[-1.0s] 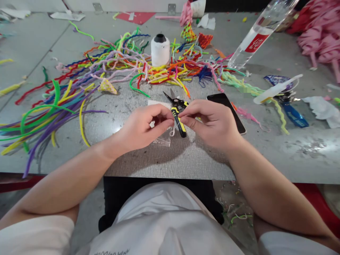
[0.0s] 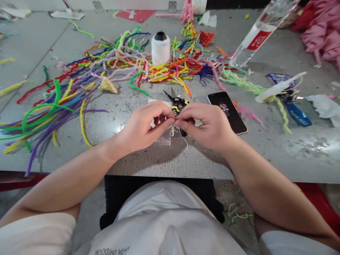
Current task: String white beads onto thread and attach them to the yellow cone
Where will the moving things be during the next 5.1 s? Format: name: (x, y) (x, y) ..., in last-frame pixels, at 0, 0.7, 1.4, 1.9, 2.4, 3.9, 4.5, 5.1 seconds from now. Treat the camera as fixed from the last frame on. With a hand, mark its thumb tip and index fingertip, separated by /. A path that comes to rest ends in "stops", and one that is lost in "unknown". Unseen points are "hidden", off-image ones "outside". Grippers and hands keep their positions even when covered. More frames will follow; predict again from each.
white thread with beads: (173, 131) (173, 131) (177, 128) (174, 135) (175, 137) (168, 123) (160, 116) (152, 101)
left hand: (172, 120)/(173, 123) (176, 126)/(175, 120) (178, 131)/(176, 127) (181, 134)/(177, 130) (182, 138)/(181, 132) (180, 128)/(175, 118) (167, 111)/(163, 91) (156, 95)/(151, 86)
right hand: (175, 122)/(176, 127) (175, 120)/(174, 127) (186, 106)/(189, 117) (183, 106)/(187, 113) (186, 103)/(189, 109) (175, 121)/(171, 124) (167, 113)/(173, 118) (165, 137)/(170, 143)

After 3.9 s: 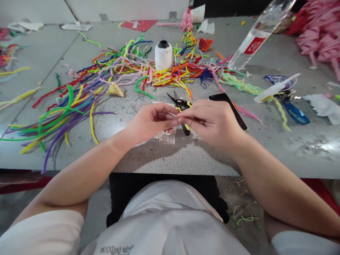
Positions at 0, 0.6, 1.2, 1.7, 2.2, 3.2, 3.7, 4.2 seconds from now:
white thread with beads: (174, 122) (166, 116) (157, 103) (154, 97) (154, 101) (148, 102) (146, 100) (143, 96)
clear plastic bag of white beads: (166, 132) (166, 132) (158, 123) (164, 107) (166, 102) (153, 107) (154, 102) (153, 97)
left hand: (185, 126)/(180, 118) (172, 111)/(168, 93) (161, 97)/(157, 89) (154, 91)/(156, 88) (161, 95)/(161, 93) (156, 92)/(156, 96) (151, 87)/(151, 89) (146, 82)/(145, 83)
right hand: (180, 120)/(176, 123) (173, 113)/(177, 118) (170, 136)/(174, 142) (189, 104)/(188, 110) (190, 90)/(190, 95) (160, 95)/(164, 94) (155, 89)/(160, 92) (156, 79)/(162, 85)

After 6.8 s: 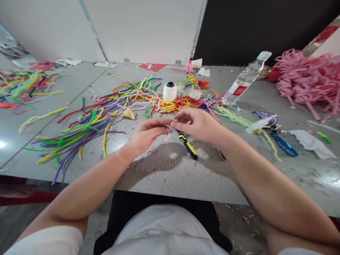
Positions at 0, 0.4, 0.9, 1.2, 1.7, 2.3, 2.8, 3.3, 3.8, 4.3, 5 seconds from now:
white thread with beads: (167, 135) (176, 135) (171, 141) (174, 136) (176, 138) (178, 141) (176, 141) (174, 137) (173, 142) (174, 143) (176, 141)
left hand: (169, 130)/(171, 122) (175, 135)/(175, 129) (175, 135)/(176, 129) (174, 136)/(175, 130) (176, 135)/(175, 131) (179, 140)/(177, 136) (177, 137)/(175, 133) (176, 135)/(173, 129) (176, 135)/(174, 130) (177, 136)/(175, 132) (178, 138)/(177, 135)
right hand: (168, 126)/(174, 123) (176, 132)/(178, 135) (179, 132)/(181, 134) (175, 137)/(178, 138) (172, 141)/(177, 138) (166, 144)/(175, 136) (166, 146)/(171, 148) (172, 140)/(174, 146) (175, 137)/(176, 142) (176, 138)/(175, 142) (171, 142)/(174, 142)

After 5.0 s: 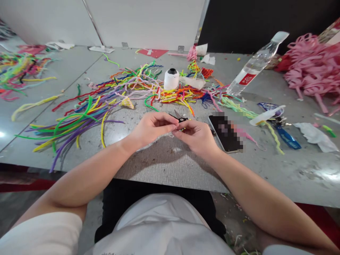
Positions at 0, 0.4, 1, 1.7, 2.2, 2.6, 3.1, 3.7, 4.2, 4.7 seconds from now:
white thread with beads: (177, 130) (174, 134) (173, 134) (172, 134) (171, 134) (173, 135) (175, 133) (172, 136) (174, 136) (174, 133)

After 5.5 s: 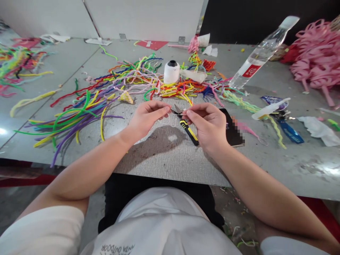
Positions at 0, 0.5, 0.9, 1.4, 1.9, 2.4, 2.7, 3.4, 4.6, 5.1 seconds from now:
white thread with beads: (176, 115) (177, 112) (177, 113) (177, 115) (178, 119) (177, 120) (177, 122) (173, 130) (177, 131) (177, 125)
left hand: (170, 110)/(170, 108) (164, 95)/(163, 106) (166, 101)/(164, 107) (175, 119)/(172, 110) (177, 120)/(172, 111) (178, 122)/(176, 108) (179, 127)/(179, 109) (178, 126)/(178, 98) (177, 120)/(181, 116) (179, 123)/(183, 117)
right hand: (186, 110)/(191, 111) (190, 110)/(196, 109) (189, 109)/(196, 108) (182, 114)/(188, 112) (183, 116)/(182, 117) (182, 118)/(180, 118) (180, 121)/(176, 121) (178, 116)/(181, 114) (174, 122)/(176, 122) (180, 119)/(177, 121)

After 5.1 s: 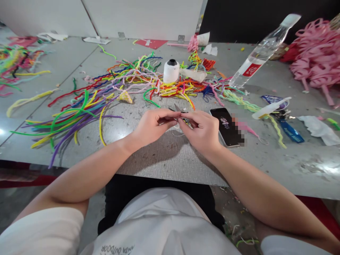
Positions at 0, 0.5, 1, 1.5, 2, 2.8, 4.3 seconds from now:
left hand: (179, 123)/(183, 117) (180, 125)/(181, 119) (174, 122)/(179, 122) (171, 122)/(176, 121) (173, 121)/(175, 121) (172, 121)/(171, 123) (167, 110)/(164, 103)
right hand: (181, 119)/(178, 120) (181, 119)/(177, 124) (181, 123)/(181, 125) (180, 121)/(181, 125) (177, 119)/(178, 122) (178, 119)/(179, 121) (185, 114)/(188, 116)

